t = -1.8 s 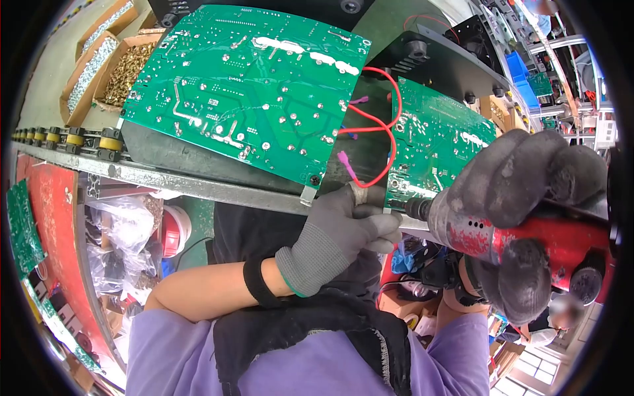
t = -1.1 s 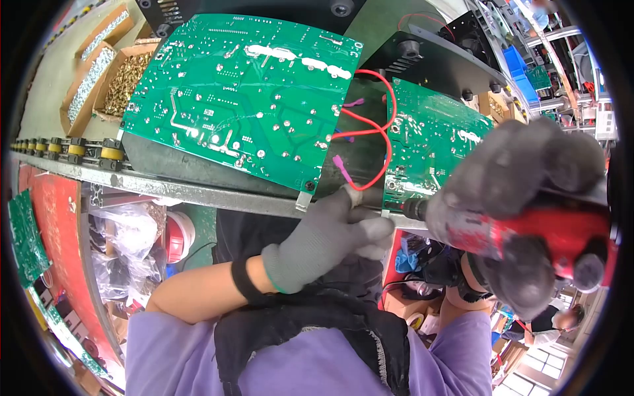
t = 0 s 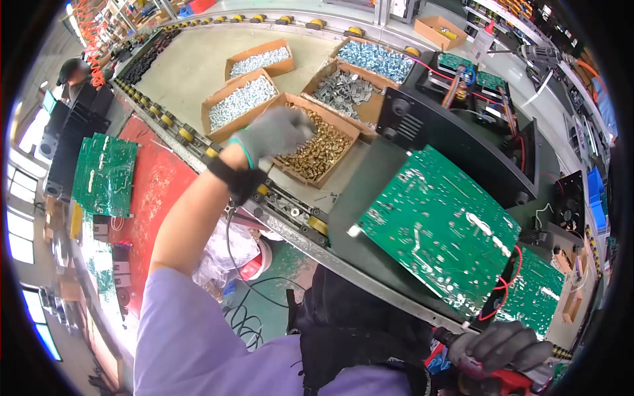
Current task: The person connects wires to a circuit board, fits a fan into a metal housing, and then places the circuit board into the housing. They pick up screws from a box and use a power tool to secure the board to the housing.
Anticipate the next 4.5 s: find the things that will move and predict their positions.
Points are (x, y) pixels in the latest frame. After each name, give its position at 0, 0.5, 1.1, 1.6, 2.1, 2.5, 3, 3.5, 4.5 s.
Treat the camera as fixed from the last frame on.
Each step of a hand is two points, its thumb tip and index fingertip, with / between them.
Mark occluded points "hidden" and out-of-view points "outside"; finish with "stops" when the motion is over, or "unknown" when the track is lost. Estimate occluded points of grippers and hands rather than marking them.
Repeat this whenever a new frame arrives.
red pneumatic screwdriver: (485, 364) (474, 332) (506, 341) (514, 333) (511, 334) (504, 337) (502, 316) (498, 331) hidden
left hand: (304, 132)/(307, 132) (371, 145)/(371, 142) (381, 180)/(380, 175) (452, 235)/(456, 229) (459, 248)/(460, 237) (377, 142)/(376, 139) (372, 113)/(370, 109) (354, 89)/(361, 87) (473, 335)/(480, 336)
right hand: (481, 395)/(518, 361) (453, 350)/(484, 329) (503, 351)/(521, 338) (515, 367)/(548, 344) (503, 368)/(541, 346) (507, 356)/(527, 332) (490, 323)/(516, 306) (489, 347)/(517, 323) unknown

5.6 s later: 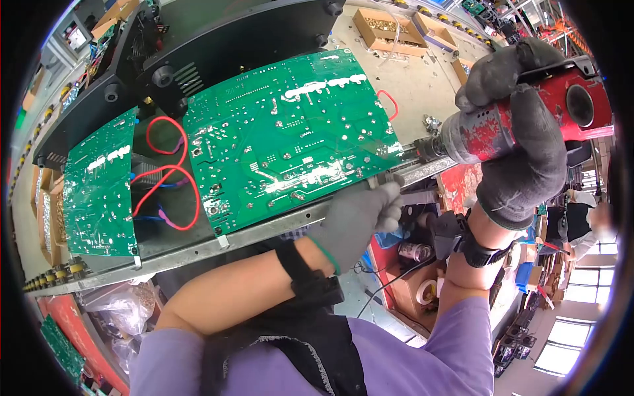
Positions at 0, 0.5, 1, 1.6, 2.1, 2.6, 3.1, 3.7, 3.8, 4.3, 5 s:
red pneumatic screwdriver: (505, 127) (494, 130) (488, 122) (486, 110) (491, 102) (515, 102) (509, 208) (532, 186) (515, 172) (495, 205) (504, 217)
large green circuit board: (292, 139) (292, 139) (292, 139) (292, 139) (292, 139) (292, 139) (296, 116) (281, 119) (281, 119) (281, 119) (285, 114)
small metal bracket: (376, 181) (391, 175) (390, 174) (394, 172) (397, 171) (408, 167) (408, 167) (408, 167) (408, 167) (408, 167) hidden
left hand: (396, 189)/(400, 190) (416, 171)/(420, 175) (414, 172)/(416, 173) (416, 174)/(417, 178) (418, 173)/(418, 176) (427, 225)/(411, 232) (286, 189)/(319, 144) (289, 210)/(301, 142) (235, 220)/(236, 154) (140, 329)/(145, 260) (187, 182)/(180, 189)
right hand: (507, 101)/(503, 42) (499, 105)/(493, 43) (511, 107)/(494, 31) (512, 103)/(491, 18) (504, 108)/(487, 14) (511, 108)/(496, 20) (514, 211)/(544, 96) (495, 169)/(531, 133) (487, 175)/(511, 153) (483, 203)/(503, 186) (413, 118)/(409, 118)

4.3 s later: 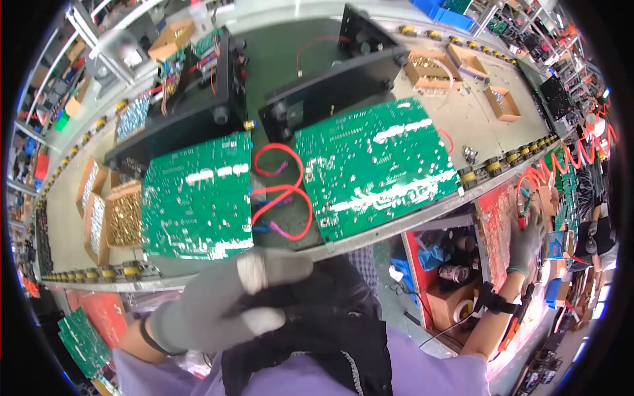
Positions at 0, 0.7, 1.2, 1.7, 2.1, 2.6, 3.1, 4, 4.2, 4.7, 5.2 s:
red pneumatic screwdriver: (522, 218) (519, 234) stops
large green circuit board: (198, 198) (198, 198) (198, 198) (198, 198) (198, 198) (198, 198) (198, 198) (126, 226) (42, 119) (153, 101) (179, 101)
large green circuit board: (376, 168) (389, 149) (394, 154) (391, 179) (460, 76) (294, 37) (301, 66) (405, 41) stops
black metal housing: (188, 109) (188, 109) (188, 109) (188, 109) (188, 109) (188, 109) (188, 109) (188, 109) (188, 109) (188, 109) (173, 120)
white wire with connector: hidden (334, 47) (331, 64) (324, 47) (311, 59) hidden hidden hidden hidden hidden hidden
left hand: (280, 308)/(296, 250) (327, 195)/(311, 201) (396, 23)/(391, 18) (272, 3)/(277, 8) (249, 45)/(260, 40) (242, 46)/(248, 40) (198, 37)/(209, 25) (66, 258)/(77, 235) unknown
right hand: (513, 218)/(529, 202) (462, 154)/(458, 153) (399, 127)/(403, 97) (405, 137)/(409, 129) (500, 1)/(499, 9) outside (279, 18)/(275, 8) (201, 261)/(192, 171) (104, 123)/(94, 40) (178, 89)/(191, 80) (194, 132)/(178, 97)

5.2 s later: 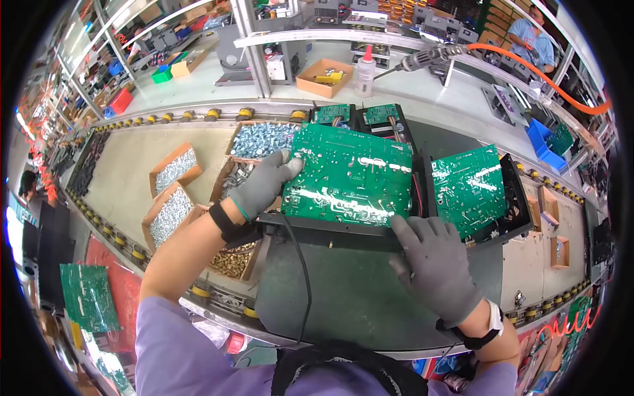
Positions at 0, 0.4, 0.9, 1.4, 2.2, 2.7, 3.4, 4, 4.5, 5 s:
red pneumatic screwdriver: (521, 366) (521, 366) (521, 366) (521, 366) (521, 366) (503, 367) (458, 365) (442, 353) (448, 357) (425, 353)
large green circuit board: (349, 176) (380, 207) (446, 222) stops
black metal housing: (347, 203) (386, 214) (456, 234) stops
left hand: (301, 163)/(308, 163) (332, 199)/(339, 201) (318, 209)/(321, 214) (348, 283)/(351, 273) (348, 277)/(346, 270) (354, 265)/(355, 267) (405, 330)/(421, 325) (411, 338)/(422, 330) (429, 330)/(423, 327) (415, 310)/(404, 317)
right hand: (397, 258)/(399, 219) (441, 268)/(440, 255) (455, 308)/(466, 287) (442, 318)/(450, 299) (506, 385)/(516, 379) (515, 378)/(519, 366) (444, 378)/(455, 361) (433, 367)/(438, 356) (438, 369)/(443, 353) (411, 366)/(425, 348)

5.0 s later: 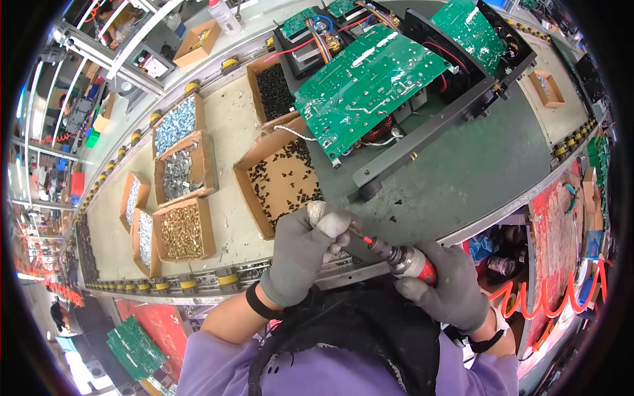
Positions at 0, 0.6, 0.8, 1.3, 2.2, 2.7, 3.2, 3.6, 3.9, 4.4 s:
red pneumatic screwdriver: (411, 263) (504, 180) (514, 172) (466, 246) (437, 259) (439, 256) (437, 256) (436, 254) (438, 254) (441, 254)
left hand: (345, 210)/(352, 224) (297, 116)/(321, 114) (334, 89)/(350, 91) (368, 105)/(379, 103) (364, 113)/(371, 96) (364, 113)/(369, 92) (363, 113)/(372, 91) (359, 106)/(372, 92) (361, 108)/(370, 91) (369, 115)/(377, 98)
right hand: (398, 288)/(412, 255) (513, 193)/(490, 183) (522, 176)/(502, 180) (455, 290)/(456, 238) (412, 296)/(433, 247) (411, 292)/(438, 244) (411, 289)/(438, 248) (408, 290)/(436, 240) (411, 288)/(440, 240) (411, 293)/(448, 237)

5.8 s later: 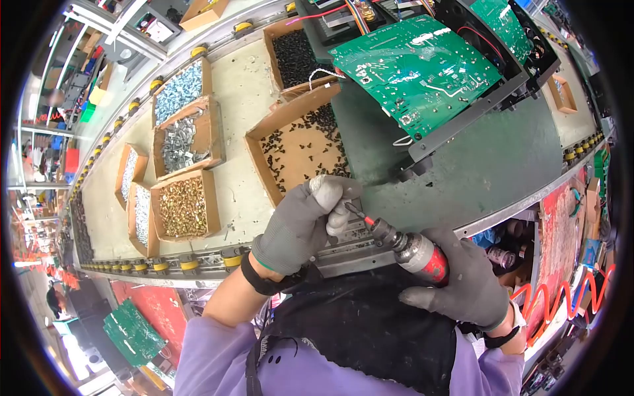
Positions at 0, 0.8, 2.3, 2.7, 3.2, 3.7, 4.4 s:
red pneumatic screwdriver: (421, 256) (424, 248) (535, 165) (534, 161) (544, 152) stops
black metal housing: (426, 79) (426, 79) (404, 98) (414, 97) (425, 100) (419, 96) (420, 91)
left hand: (332, 179)/(355, 191) (366, 180)/(368, 191) (438, 7)/(448, 5) (458, 2)/(456, 6) outside/(444, 0) (441, 6)/outside (449, 7)/(439, 0)
right hand: (403, 300)/(425, 240) (414, 288)/(434, 229) (529, 191)/(540, 160) (528, 187)/(540, 157) (532, 180)/(552, 139) (532, 179)/(549, 141) (534, 175)/(554, 136)

